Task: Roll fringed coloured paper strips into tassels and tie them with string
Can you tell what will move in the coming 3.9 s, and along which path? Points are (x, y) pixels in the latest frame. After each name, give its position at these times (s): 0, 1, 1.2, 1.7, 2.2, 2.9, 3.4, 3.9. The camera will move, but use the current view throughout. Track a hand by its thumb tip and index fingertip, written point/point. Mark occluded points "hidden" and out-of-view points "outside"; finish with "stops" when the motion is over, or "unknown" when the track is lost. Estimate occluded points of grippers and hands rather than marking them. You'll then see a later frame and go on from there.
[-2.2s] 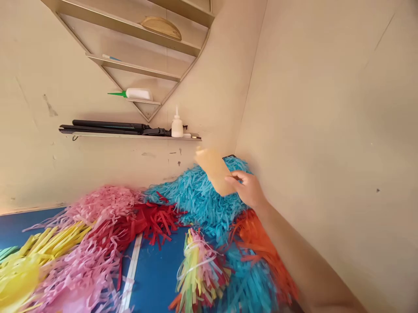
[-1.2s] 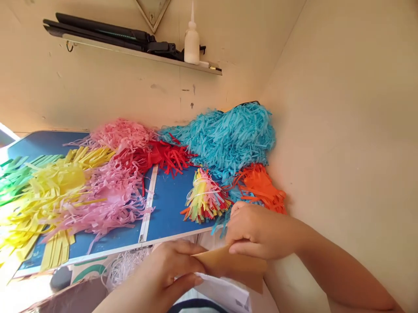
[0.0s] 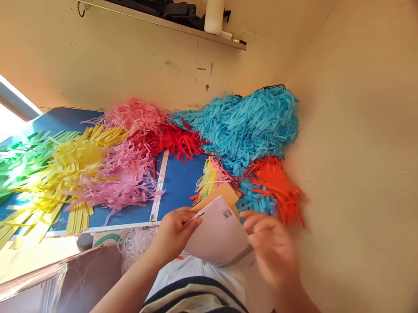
tan folded paper sheet: (221, 195) (226, 202) (227, 203) (223, 200) (224, 205) (216, 222) (268, 173) (270, 174)
clear packet with printed tassel card: (219, 233) (231, 240) (231, 240) (222, 237) (218, 241) (209, 260) (196, 229) (185, 203)
left hand: (203, 215)/(202, 230) (209, 230)/(208, 244) (209, 231)/(211, 241) (205, 231)/(206, 237) (208, 233)/(204, 245) (167, 248)/(178, 239) unknown
right hand: (253, 224)/(255, 226) (218, 232)/(217, 238) (218, 231)/(218, 237) (222, 231)/(228, 238) (213, 232)/(234, 232) (248, 226)/(240, 226) (289, 176)/(296, 170) (211, 204)/(205, 199)

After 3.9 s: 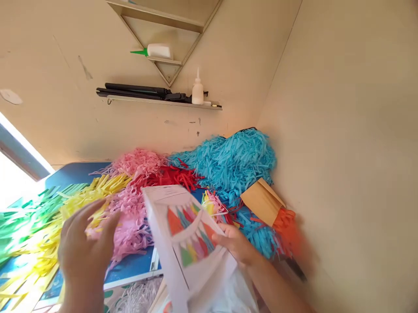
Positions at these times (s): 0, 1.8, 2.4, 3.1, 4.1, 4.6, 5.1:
clear packet with printed tassel card: (188, 239) (195, 210) (200, 209) (202, 212) (194, 235) (209, 265) (178, 250)
multicoloured tassel bundle: (214, 207) (213, 246) (219, 267) (222, 266) hidden hidden hidden
left hand: (128, 211)/(114, 202) (191, 228)/(199, 212) (199, 232)/(205, 218) (204, 235)/(210, 222) (173, 205)/(168, 208) (183, 246)/(186, 241) (159, 253)/(159, 242)
right hand: (211, 237)/(206, 234) (215, 260)/(216, 236) (221, 255)/(208, 237) (214, 257)/(207, 236) unknown

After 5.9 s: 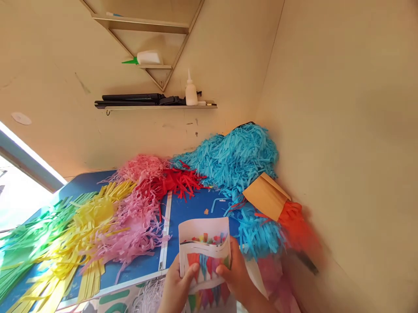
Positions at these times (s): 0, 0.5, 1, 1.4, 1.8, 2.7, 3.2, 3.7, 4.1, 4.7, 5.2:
clear packet with printed tassel card: (206, 263) (207, 257) (209, 261) (208, 263) (208, 261) (209, 261) (208, 264) (207, 264) (206, 269) (210, 272) (212, 273)
left hand: (197, 260)/(197, 253) (197, 247)/(197, 244) (187, 240)/(184, 230) (187, 239)/(188, 234) (191, 229)/(192, 232) (195, 235)/(197, 235) (197, 231)/(200, 231) (202, 235)/(202, 230) (200, 239)/(200, 230) (219, 245)/(204, 243) (218, 248)/(223, 230)
right hand: (219, 271)/(217, 238) (223, 240)/(223, 228) (225, 235)/(228, 222) (223, 238)/(224, 228) (223, 228)/(220, 229) (224, 227)/(222, 231) (218, 228)/(216, 227) (205, 233)/(200, 234) (206, 230)/(206, 235) (216, 236)/(211, 238) (225, 244)/(225, 248)

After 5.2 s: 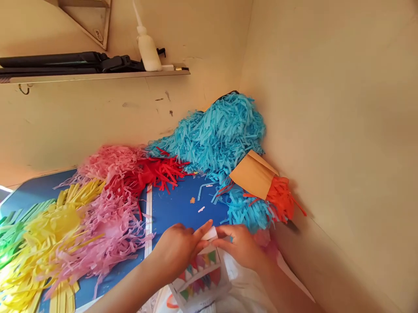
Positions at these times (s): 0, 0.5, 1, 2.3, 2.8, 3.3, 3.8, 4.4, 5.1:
tan folded paper sheet: (253, 175) (253, 175) (253, 175) (253, 175) (253, 175) (251, 175) (222, 226) (224, 242) (219, 241)
clear packet with printed tassel card: (199, 274) (199, 273) (200, 275) (199, 272) (197, 251) hidden hidden (190, 297) (191, 292)
left hand: (205, 243)/(209, 222) (201, 237)/(214, 229) (199, 240)/(210, 229) (192, 251)/(194, 240) (183, 243)/(188, 231) unknown
right hand: (211, 240)/(212, 244) (206, 243)/(211, 246) (206, 245)/(209, 247) (212, 241)/(206, 232) (233, 198)/(231, 192) (256, 154)/(257, 154) (227, 220)/(221, 223) (206, 240)/(198, 242) (208, 244)/(196, 251)

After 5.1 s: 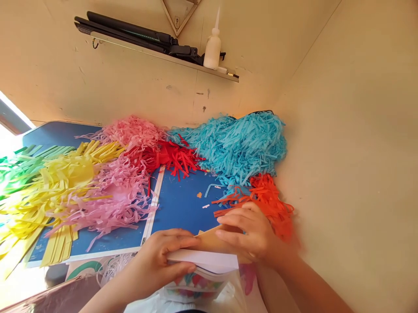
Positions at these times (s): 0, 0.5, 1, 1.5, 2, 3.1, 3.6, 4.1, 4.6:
tan folded paper sheet: (219, 241) (219, 231) (243, 210) (263, 193) stops
clear packet with printed tassel card: (204, 274) (207, 271) (199, 261) (199, 262) (207, 261) (215, 228) (220, 218) (220, 219) (216, 223)
left hand: (196, 266)/(205, 245) (194, 266)/(204, 248) (197, 243)/(202, 236) (193, 251)/(203, 244) (200, 254)/(208, 246) (196, 230)/(207, 218) (205, 232)/(211, 218) (206, 237)/(215, 221) (205, 243)/(214, 221)
right hand: (228, 237)/(216, 239) (244, 211)/(259, 181) unknown

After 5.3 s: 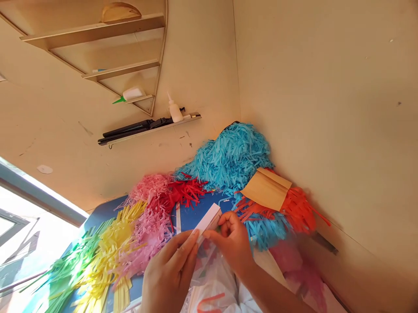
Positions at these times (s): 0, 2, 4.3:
clear packet with printed tassel card: (206, 235) hidden outside

